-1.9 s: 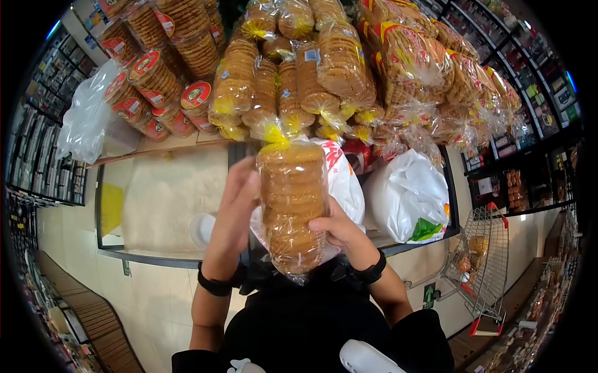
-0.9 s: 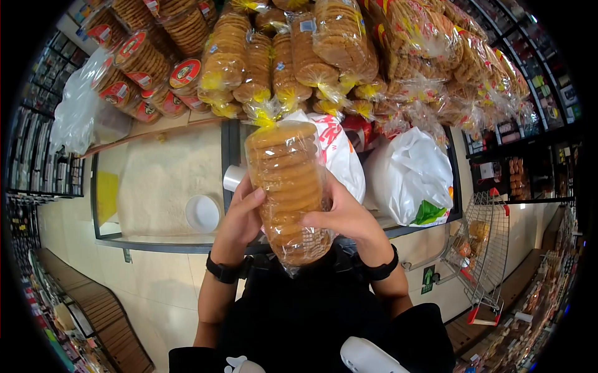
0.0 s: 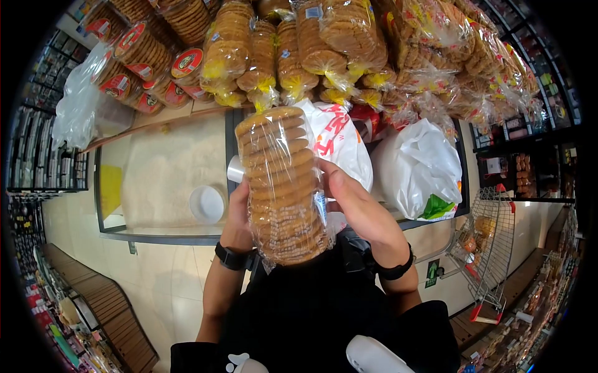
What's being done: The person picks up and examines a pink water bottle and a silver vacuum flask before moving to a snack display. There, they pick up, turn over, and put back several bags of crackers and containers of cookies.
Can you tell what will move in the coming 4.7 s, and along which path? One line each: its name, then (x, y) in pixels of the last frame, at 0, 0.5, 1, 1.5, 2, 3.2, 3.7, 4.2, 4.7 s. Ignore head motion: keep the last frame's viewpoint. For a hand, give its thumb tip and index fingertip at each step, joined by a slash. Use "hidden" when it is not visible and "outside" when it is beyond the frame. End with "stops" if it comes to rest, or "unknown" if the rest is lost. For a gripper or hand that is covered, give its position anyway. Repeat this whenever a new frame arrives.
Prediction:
clear bag of cookies with yellow tie: (282, 185) (283, 187) (281, 186) (283, 180) (286, 175) (328, 186) (347, 197) (372, 205) (365, 186)
right hand: (330, 169)/(311, 163) (328, 176)/(314, 165) (326, 178)/(313, 165) (343, 167)/(347, 142) (306, 155)/(307, 121) (344, 62)/(317, 68) (397, 85)/(378, 88) (408, 100)/(396, 104) (436, 109)/(421, 106)

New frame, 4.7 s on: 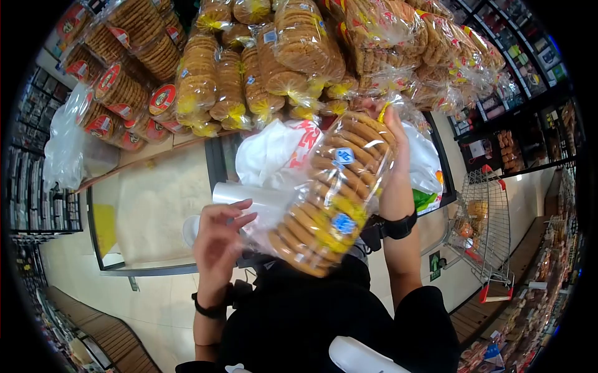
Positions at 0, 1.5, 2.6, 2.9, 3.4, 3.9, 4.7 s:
clear bag of cookies with yellow tie: (335, 192) (341, 197) (311, 175) (311, 174) (311, 195) (295, 197) (302, 202)
left hand: (246, 242)/(241, 238) (265, 210)/(264, 207) (265, 179)/(260, 165) (264, 165)/(265, 163) (246, 204)/(250, 202) (242, 225)/(245, 224) (273, 218)/(269, 209)
right hand: (390, 107)/(375, 108) (395, 142)/(380, 145) (361, 163)/(359, 167) (362, 163)/(360, 167) (355, 143)/(356, 151) (311, 143)/(314, 152) (334, 159)/(336, 168)

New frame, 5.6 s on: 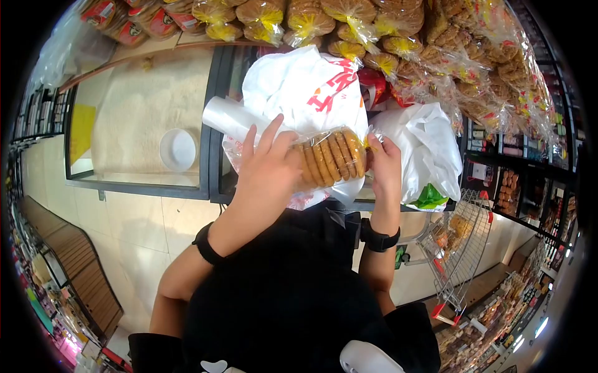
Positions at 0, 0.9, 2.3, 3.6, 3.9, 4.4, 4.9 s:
clear bag of cookies with yellow tie: (322, 160) (311, 169) (312, 166) (259, 122) outside outside outside
left hand: (293, 168)/(293, 162) (280, 155)/(279, 151) (280, 162)/(279, 162) (232, 149)/(230, 138) (211, 138)/(208, 123) (216, 144)/(219, 136) (231, 149)/(234, 140)
right hand: (371, 133)/(365, 141) (361, 128)/(357, 140) (320, 161)/(344, 113) (282, 66)/(290, 54) unknown

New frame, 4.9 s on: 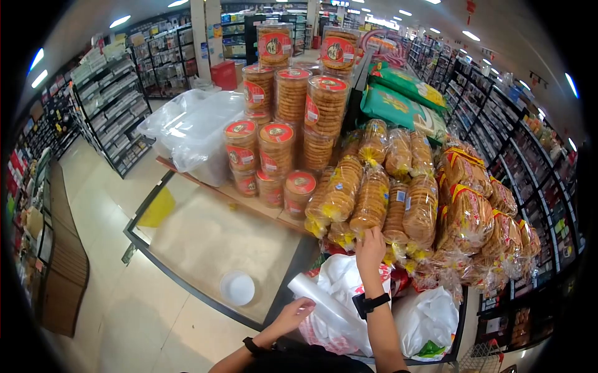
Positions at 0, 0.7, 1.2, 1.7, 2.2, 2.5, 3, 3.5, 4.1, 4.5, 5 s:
clear cookie jar with red label: (277, 149) (277, 149) (277, 144) (280, 167) (320, 249) (383, 270) (403, 298) (411, 309) (408, 312) stops
left hand: (312, 308)/(313, 303) (280, 185)/(253, 166) (295, 153)/(256, 141) (290, 169)/(258, 162) (324, 266)/(298, 230) (386, 293)/(364, 241) (381, 352)/(392, 279) (384, 353)/(397, 289) (378, 358)/(392, 287) (377, 359)/(391, 289) (377, 352)/(387, 288)
right hand: (361, 240)/(364, 234) (388, 291)/(390, 286) (417, 286)/(415, 285) (407, 283)/(404, 282) (358, 304)/(382, 257) (392, 298)/(398, 264) (426, 314)/(408, 289) unknown

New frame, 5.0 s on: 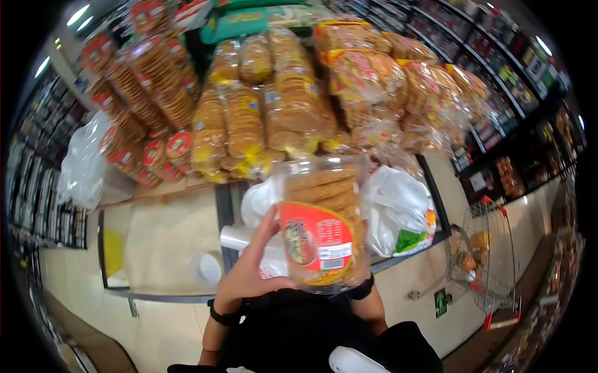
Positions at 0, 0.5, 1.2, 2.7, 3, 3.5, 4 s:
clear cookie jar with red label: (322, 224) (279, 200) (168, 194) (144, 130) stops
clear cookie jar with red label: (120, 149) (120, 149) (120, 149) (117, 174) (175, 210) (234, 213) (254, 215)
left hand: (298, 290)/(270, 207) (260, 274)/(240, 200) (167, 211)/(155, 198) (125, 173)/(102, 191) (167, 220)/(151, 213) (251, 250)/(195, 207) (250, 275)/(208, 204)
right hand: (354, 235)/(330, 211) (308, 222)/(292, 191) (214, 239)/(211, 173) (258, 213)/(254, 198) (241, 219)/(236, 197) (249, 260)/(249, 184) (272, 244)/(270, 187)

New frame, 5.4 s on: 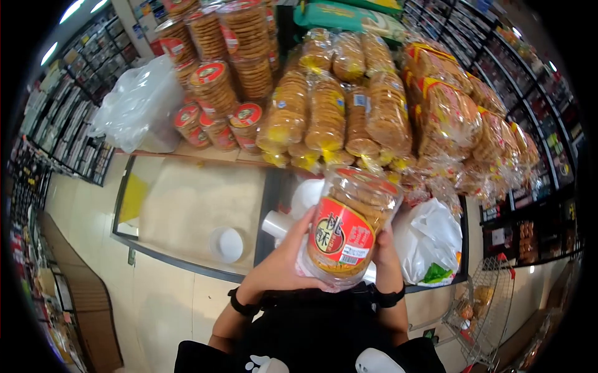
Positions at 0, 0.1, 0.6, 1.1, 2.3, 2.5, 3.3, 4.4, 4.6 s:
clear cookie jar with red label: (350, 227) (341, 221) (269, 201) (169, 104) (174, 98) stops
clear cookie jar with red label: (244, 30) (244, 30) (244, 30) (244, 30) (244, 30) (244, 30) (284, 92) (366, 195) (370, 197)
left hand: (326, 291)/(311, 207) (322, 287)/(303, 203) (270, 242)/(253, 191) (183, 110)/(152, 113) (213, 91)/(192, 77) (233, 68)/(196, 55) (301, 130)/(242, 96) (370, 265)/(360, 219) (370, 265)/(364, 222)
right hand: (380, 237)/(359, 200) (365, 247)/(358, 198) (295, 245)/(302, 174) (304, 205)/(308, 180) (324, 197)/(325, 189) (326, 196)/(327, 190) (345, 185)/(370, 140) (408, 185)/(378, 165) (413, 190)/(382, 169)

